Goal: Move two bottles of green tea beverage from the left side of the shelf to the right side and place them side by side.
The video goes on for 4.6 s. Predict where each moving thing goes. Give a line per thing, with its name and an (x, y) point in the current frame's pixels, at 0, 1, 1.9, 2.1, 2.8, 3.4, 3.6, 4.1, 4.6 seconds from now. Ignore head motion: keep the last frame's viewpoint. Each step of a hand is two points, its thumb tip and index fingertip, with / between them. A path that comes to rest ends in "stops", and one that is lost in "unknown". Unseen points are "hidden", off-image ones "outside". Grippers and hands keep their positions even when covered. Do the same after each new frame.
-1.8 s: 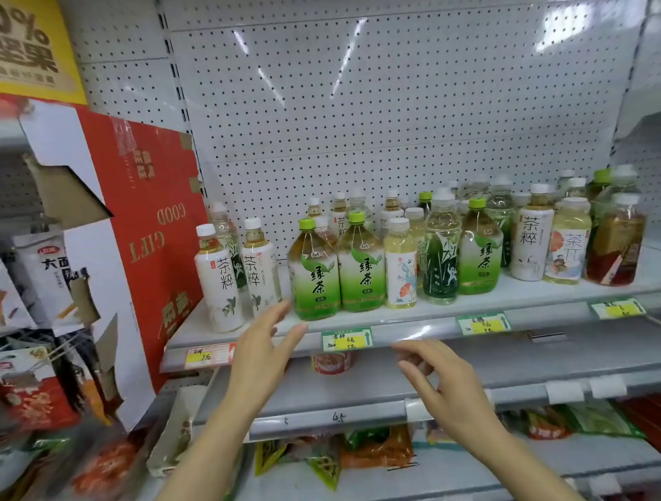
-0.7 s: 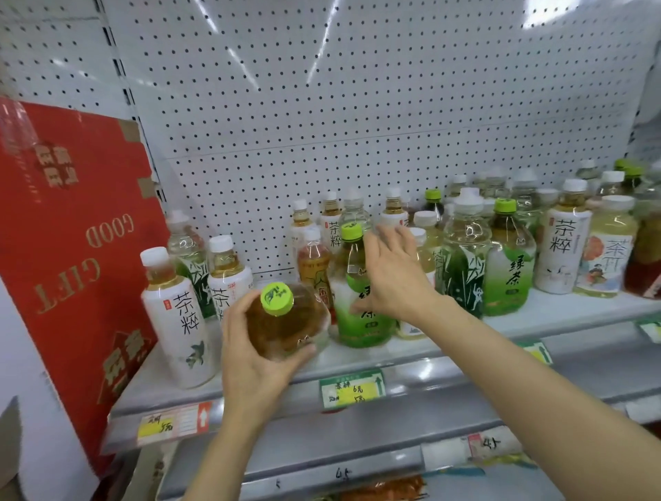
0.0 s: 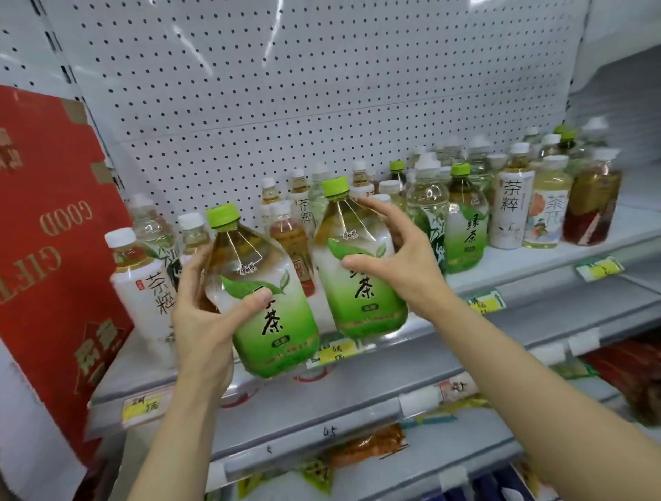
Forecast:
large green tea bottle: (260, 297) (601, 269) outside outside outside outside outside outside outside
large green tea bottle: (357, 263) outside outside outside outside outside outside outside outside
large green tea bottle: (572, 160) (572, 160) (572, 160) (572, 160) (572, 160) (572, 160) (572, 160) (572, 160) (573, 176)
left hand: (272, 293)/(218, 239) (634, 267)/(576, 218) outside outside outside outside outside outside (561, 144)/(549, 139)
right hand: (342, 263)/(358, 199) outside outside outside outside outside outside outside outside

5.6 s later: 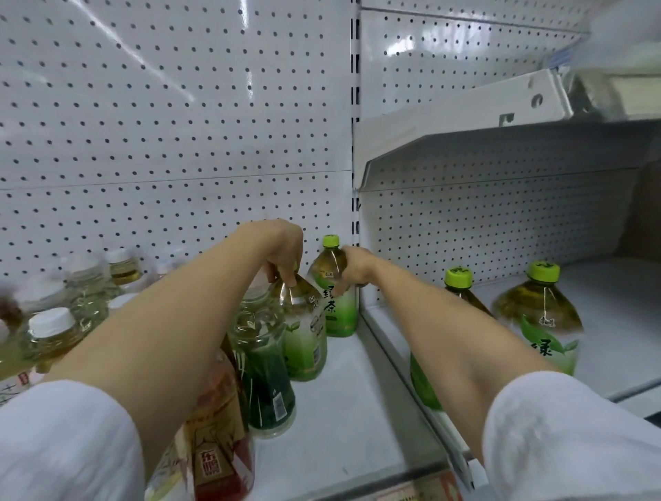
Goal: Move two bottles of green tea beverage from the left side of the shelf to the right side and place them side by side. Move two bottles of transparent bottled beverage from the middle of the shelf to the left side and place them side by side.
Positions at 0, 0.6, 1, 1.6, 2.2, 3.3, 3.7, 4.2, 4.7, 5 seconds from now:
large green tea bottle: (449, 336) (449, 336) (449, 336) (449, 336) (452, 343) (331, 328) (332, 320) stops
large green tea bottle: (537, 325) (537, 325) (537, 325) (537, 325) (537, 325) (410, 323) (388, 311) stops
large green tea bottle: (299, 325) (311, 312) (316, 304) (321, 301) (309, 272) stops
large green tea bottle: (334, 289) (354, 288) (364, 290) (368, 297) (363, 271) stops
left hand: (290, 284)/(292, 266) (322, 265)/(305, 253) (322, 256)/(311, 244) (319, 248)/(312, 245) (488, 365)/(450, 297) (344, 334)/(303, 284) (337, 323)/(303, 281) (339, 325)/(334, 279) (276, 443)/(261, 432) outside
right hand: (331, 299)/(338, 263) (368, 291)/(363, 272) (384, 291)/(378, 279) (358, 269)/(368, 251) (493, 333)/(495, 301) (408, 351)/(417, 310) (388, 334)/(392, 302) (395, 332)/(414, 295) (356, 428)/(354, 383) outside/(258, 462)

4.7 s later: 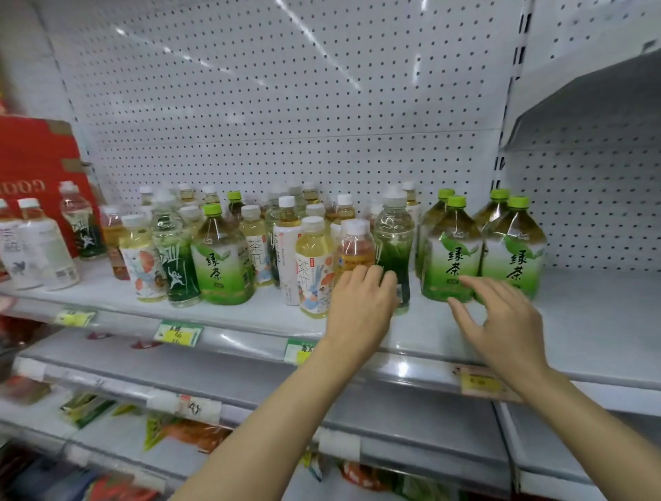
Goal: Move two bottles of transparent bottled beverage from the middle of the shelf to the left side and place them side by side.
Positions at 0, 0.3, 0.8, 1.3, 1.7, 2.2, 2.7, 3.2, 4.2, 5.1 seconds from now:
clear bottle with dark green label: (176, 253) (176, 253) (176, 253) (176, 253) (176, 253) (178, 249) (143, 230) (212, 257) (199, 290) outside
clear bottle with dark green label: (393, 248) (393, 248) (393, 248) (393, 248) (393, 248) (393, 248) (393, 248) (393, 248) (348, 250) outside
left hand: (394, 298)/(386, 287) (324, 315)/(321, 302) (201, 340)/(195, 322) (168, 301)/(161, 289) (172, 249)/(146, 217) (192, 246)/(157, 206) (149, 223)/(127, 194) (224, 244)/(196, 206) (206, 269)/(175, 236) outside
right hand: (453, 300)/(459, 280) (375, 312)/(383, 294) (240, 314)/(250, 297) (199, 261)/(241, 222) (203, 260)/(242, 221) (204, 262)/(245, 223) (228, 274)/(258, 249) (391, 224)/(418, 205) (384, 211)/(397, 206) (12, 244)/(64, 227)

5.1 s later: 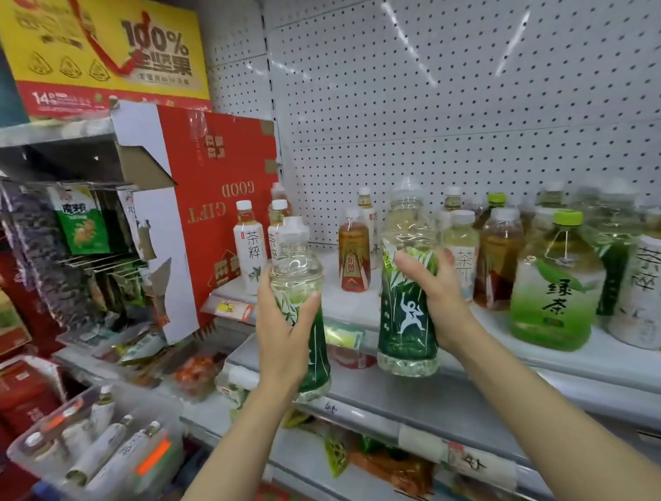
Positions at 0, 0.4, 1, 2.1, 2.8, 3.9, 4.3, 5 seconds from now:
clear bottle with dark green label: (299, 312) (245, 282) (205, 252) (220, 248) (291, 232) (303, 239) stops
clear bottle with dark green label: (408, 281) (335, 185) (295, 183) (292, 208) stops
white-label tea bottle: (251, 248) (251, 248) (251, 248) (251, 248) (251, 248) (254, 244) (283, 235) (350, 244)
white-label tea bottle: (279, 229) (279, 229) (279, 229) (279, 229) (352, 237) (380, 241) (377, 244) (377, 249)
yellow drink bottle with illustrated label: (418, 269) (418, 269) (418, 269) (418, 269) (418, 269) (418, 269) (418, 269) (465, 271)
left hand: (317, 289)/(274, 256) (253, 260)/(220, 235) (208, 243)/(193, 219) (222, 239)/(199, 217) (304, 229)/(273, 208) (268, 240)/(240, 221) (293, 227)/(275, 204) (368, 244)/(349, 208)
right hand: (390, 257)/(402, 235) (316, 171)/(338, 157) (289, 189)/(308, 169) (266, 230)/(300, 204) (333, 240)/(366, 208) (367, 253)/(399, 225) (366, 270)/(386, 235) (440, 284)/(481, 239)

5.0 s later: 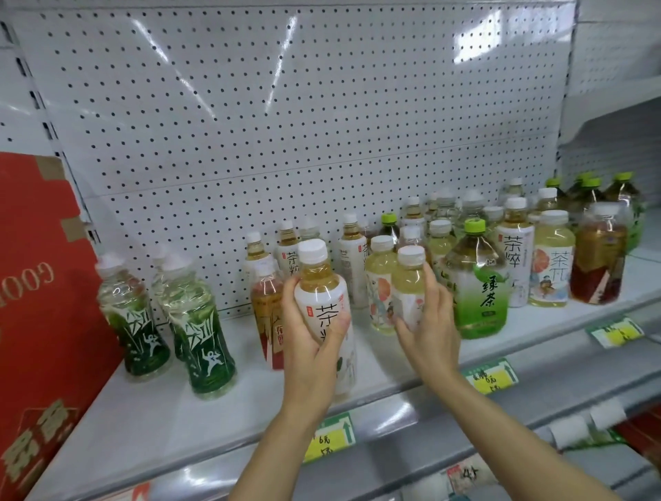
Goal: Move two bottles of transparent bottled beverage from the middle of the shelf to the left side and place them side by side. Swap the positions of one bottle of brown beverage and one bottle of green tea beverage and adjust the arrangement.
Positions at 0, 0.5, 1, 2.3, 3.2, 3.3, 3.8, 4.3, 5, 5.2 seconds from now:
clear bottle with dark green label: (198, 327) (198, 327) (198, 327) (198, 327) (192, 326) (177, 331) (155, 332) (166, 328) stops
clear bottle with dark green label: (311, 230) (311, 230) (311, 230) (113, 254) (119, 342) (122, 343) (103, 321) (108, 356) stops
white-label tea bottle: (324, 315) (389, 285) (387, 294) stops
white-label tea bottle: (315, 303) (316, 307) (316, 307) (316, 307) (316, 307) (316, 307) (316, 307) (316, 307) (299, 302) (279, 305)
brown beverage bottle: (270, 315) (270, 315) (270, 315) (270, 315) (270, 315) (270, 315) (270, 315) (270, 315) (245, 342) (240, 342)
yellow drink bottle with illustrated label: (411, 294) (430, 292) (432, 299) stops
left hand: (351, 306)/(302, 267) (409, 277)/(364, 249) (336, 228)/(329, 189) (59, 131)/(54, 150) (133, 325)/(58, 300) (133, 342)/(58, 315) (109, 323)/(39, 306) (294, 272)/(269, 249) (248, 295)/(213, 267) (248, 295)/(214, 267)
right hand: (392, 316)/(428, 261) (423, 295)/(452, 255) (374, 257)/(373, 230) (337, 276)/(336, 246) (180, 359)/(218, 325) (168, 364)/(204, 332) (182, 370)/(199, 335) (315, 314)/(313, 286) (289, 330)/(316, 278) (269, 331)/(296, 284)

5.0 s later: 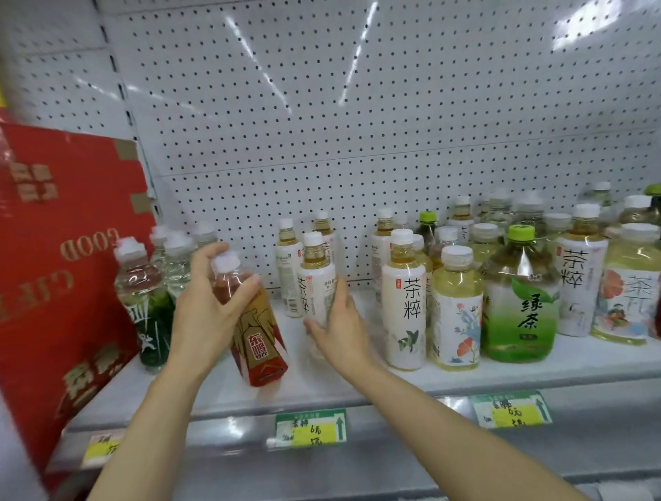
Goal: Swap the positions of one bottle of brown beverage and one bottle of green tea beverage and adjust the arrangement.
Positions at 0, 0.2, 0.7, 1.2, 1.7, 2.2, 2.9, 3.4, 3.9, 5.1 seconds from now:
large green tea bottle: (519, 296) (519, 296) (519, 296) (519, 296) (518, 299) (507, 268) (655, 259) outside outside outside
white-label tea bottle: (317, 291) (299, 292) stops
brown beverage bottle: (251, 320) (245, 319) (335, 307) (477, 311) (607, 297) (571, 298) (579, 300) (585, 301) (592, 295) (583, 302)
left hand: (258, 276)/(230, 246) (258, 276)/(231, 246) (356, 257)/(334, 222) (454, 197)/(447, 191) (545, 252)/(519, 225) (530, 211)/(514, 195) outside (626, 269)/(568, 220) (596, 278)/(560, 224) (600, 307)/(539, 271)
right hand: (304, 317)/(338, 270) (286, 315)/(319, 273) (318, 306)/(355, 255) (464, 311)/(505, 257) (589, 296)/(631, 254) (555, 297)/(577, 265) outside outside outside outside

